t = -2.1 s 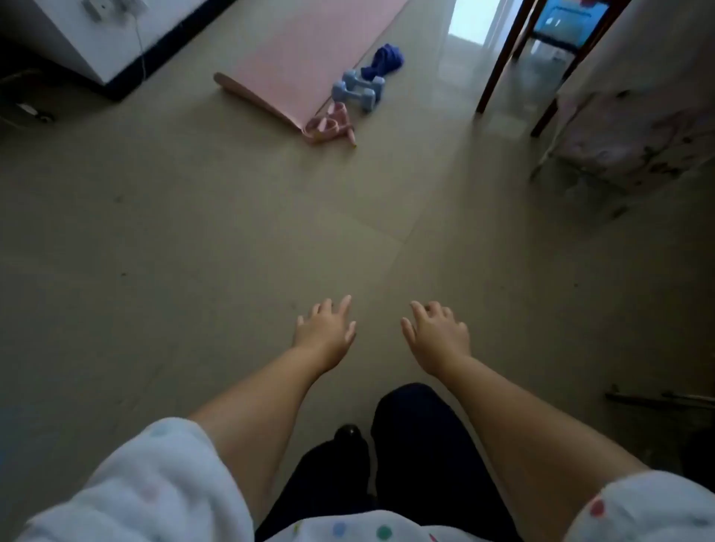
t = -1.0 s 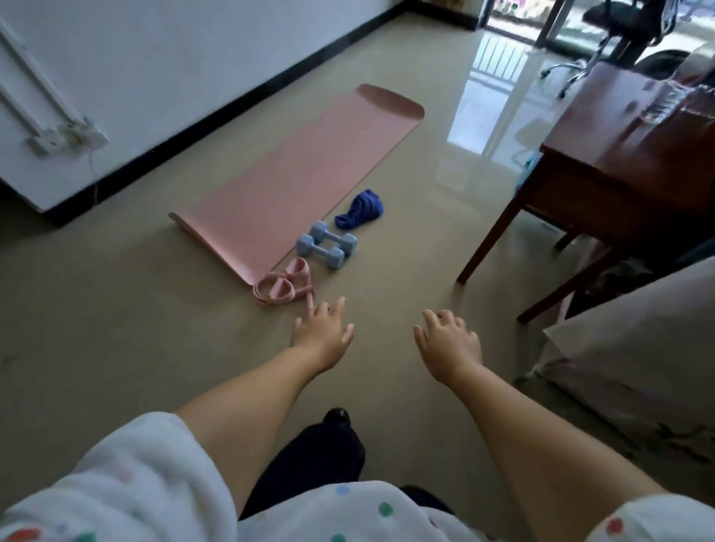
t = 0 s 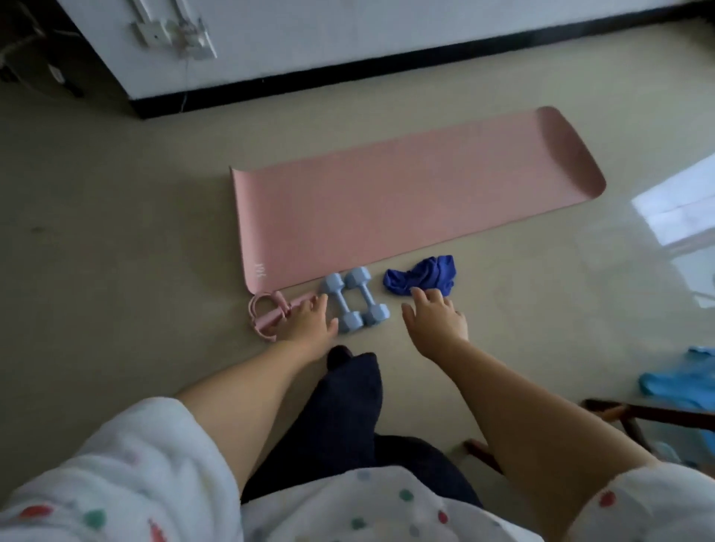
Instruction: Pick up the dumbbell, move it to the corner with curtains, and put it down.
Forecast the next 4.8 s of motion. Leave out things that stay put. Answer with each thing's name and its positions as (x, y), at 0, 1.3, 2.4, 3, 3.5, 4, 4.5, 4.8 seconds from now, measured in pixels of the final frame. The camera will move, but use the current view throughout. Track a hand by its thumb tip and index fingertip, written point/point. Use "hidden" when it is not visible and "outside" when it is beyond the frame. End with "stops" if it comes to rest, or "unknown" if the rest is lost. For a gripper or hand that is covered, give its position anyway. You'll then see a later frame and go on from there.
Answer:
light blue dumbbell: (343, 303) (338, 304) (405, 262) (666, 208) outside outside outside outside
light blue dumbbell: (368, 296) (374, 290) (517, 285) outside outside outside outside outside
left hand: (334, 318)/(325, 297) (342, 300)/(342, 300) (416, 255)/(418, 254) (675, 212)/(683, 210) outside outside outside outside
right hand: (406, 304)/(414, 288) (365, 291)/(366, 291) (498, 271)/(500, 274) outside outside outside outside outside

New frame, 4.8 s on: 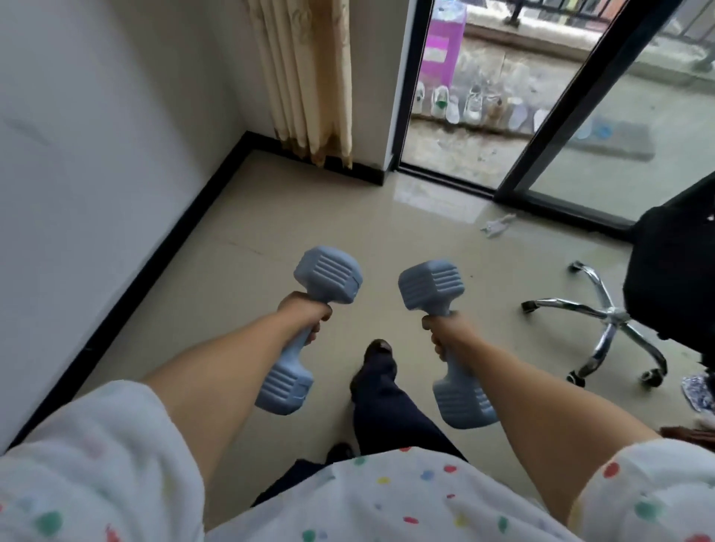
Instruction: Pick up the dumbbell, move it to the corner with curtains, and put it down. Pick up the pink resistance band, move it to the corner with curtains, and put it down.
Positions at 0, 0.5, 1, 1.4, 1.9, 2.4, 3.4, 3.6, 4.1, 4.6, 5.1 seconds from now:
light blue dumbbell: (305, 330) (294, 157) (304, 121) (328, 183) (345, 198) (346, 188) (346, 188) (346, 188) hidden hidden hidden
light blue dumbbell: (448, 344) (410, 162) (367, 135) (360, 195) (365, 200) (363, 199) (363, 199) (363, 199) hidden hidden hidden
left hand: (324, 317)/(323, 317) (306, 149)/(308, 149) (314, 118)/(313, 118) (334, 182)/(334, 179) (351, 194)/(350, 195) (338, 166)/(336, 164) (310, 47)/(296, 40) (318, 61)/(299, 58) (346, 193)/(320, 210) (587, 417)/(607, 479) outside
right hand: (426, 328)/(427, 330) (396, 155)/(397, 152) (359, 128)/(359, 125) (355, 189)/(357, 187) (362, 196)/(363, 194) (357, 164)/(367, 166) (342, 50)/(337, 43) (347, 55)/(335, 50) (332, 151)/(304, 155) (498, 355)/(475, 385) outside

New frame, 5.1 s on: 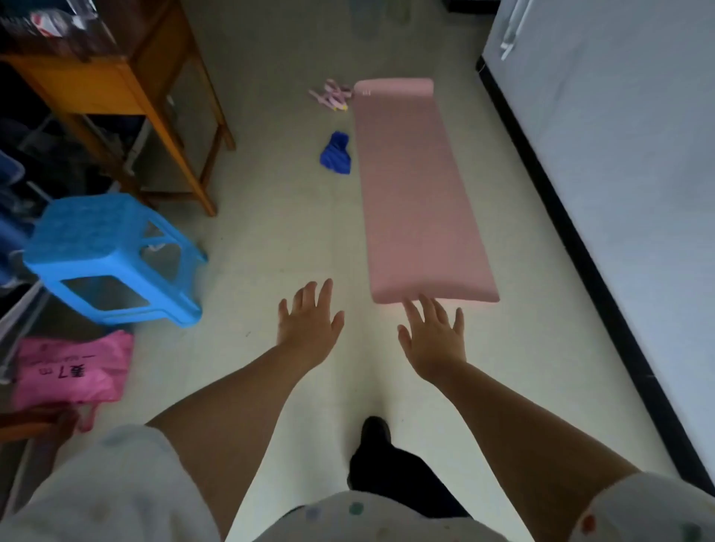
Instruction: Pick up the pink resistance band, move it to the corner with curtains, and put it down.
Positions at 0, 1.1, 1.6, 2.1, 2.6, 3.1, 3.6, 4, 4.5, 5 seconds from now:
pink resistance band: (332, 95) (332, 95) (332, 95) (332, 95) (332, 95) (332, 95) (338, 93) (335, 87) (348, 10) outside
left hand: (339, 308)/(326, 275) (273, 55)/(266, 44) (255, 9)/(248, 2) outside outside (312, 2)/(316, 8) (314, 91)/(317, 92) (314, 82)/(315, 84) (330, 3)/(331, 5) outside
right hand: (403, 322)/(408, 294) (311, 60)/(314, 53) (292, 14)/(293, 11) outside outside (326, 15)/(334, 22) (338, 95)/(345, 98) (333, 89)/(340, 93) (339, 8)/(342, 14) outside

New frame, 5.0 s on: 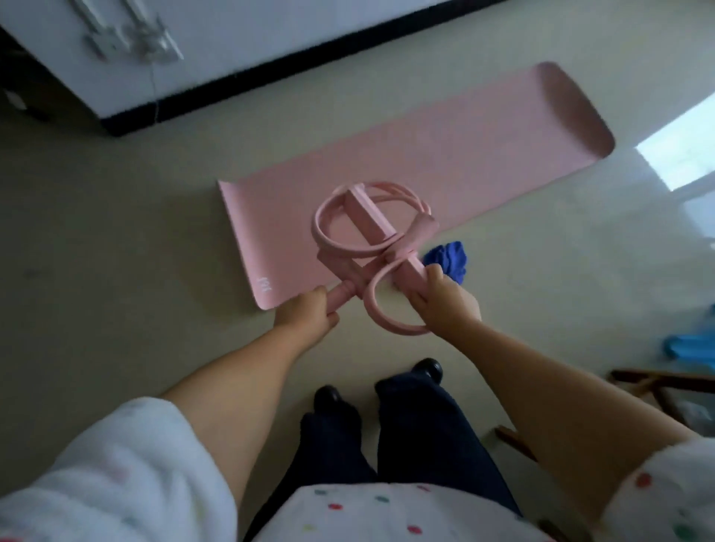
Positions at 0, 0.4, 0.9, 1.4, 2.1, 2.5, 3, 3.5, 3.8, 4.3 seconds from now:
pink resistance band: (374, 253) (621, 230) outside outside outside outside outside outside outside outside
left hand: (335, 311)/(323, 299) (569, 259)/(558, 247) outside outside outside outside outside outside outside outside
right hand: (412, 288)/(429, 284) (669, 280)/(678, 285) outside outside outside outside outside outside outside outside

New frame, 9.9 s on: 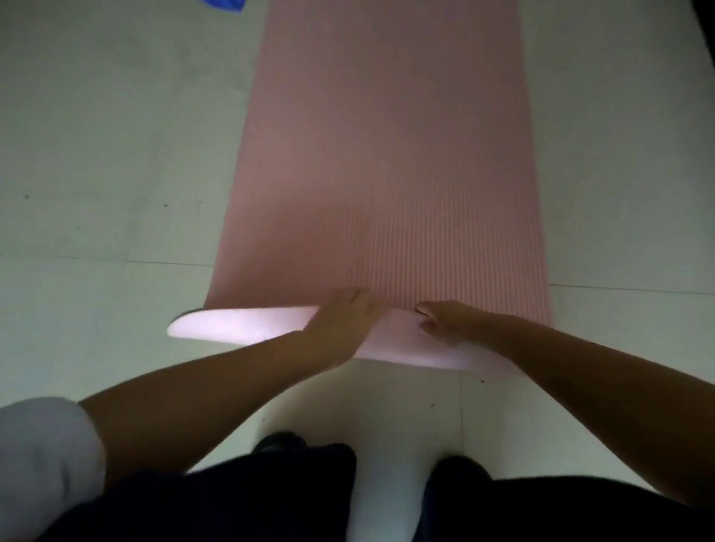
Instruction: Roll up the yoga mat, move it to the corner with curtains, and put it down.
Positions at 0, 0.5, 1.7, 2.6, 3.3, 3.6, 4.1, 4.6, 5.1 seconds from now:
pink yoga mat: (380, 184) (381, 186) (385, 184) (383, 162) (376, 196) (377, 197) (380, 174) (378, 164) (378, 162)
left hand: (359, 324)/(377, 307) (355, 336)/(391, 309) (366, 280)/(354, 257) (304, 312)/(340, 301) (350, 314)/(333, 282) (349, 300)/(342, 286) (365, 279)/(369, 248) (365, 287)/(355, 233) (349, 282)/(363, 263)
right hand: (421, 318)/(419, 316) (430, 419)/(403, 338) (405, 331)/(399, 288) (404, 294)/(384, 271) (401, 314)/(400, 286) (413, 364)/(382, 288) (402, 279)/(392, 242) (400, 291)/(390, 230) (400, 289)/(390, 259)

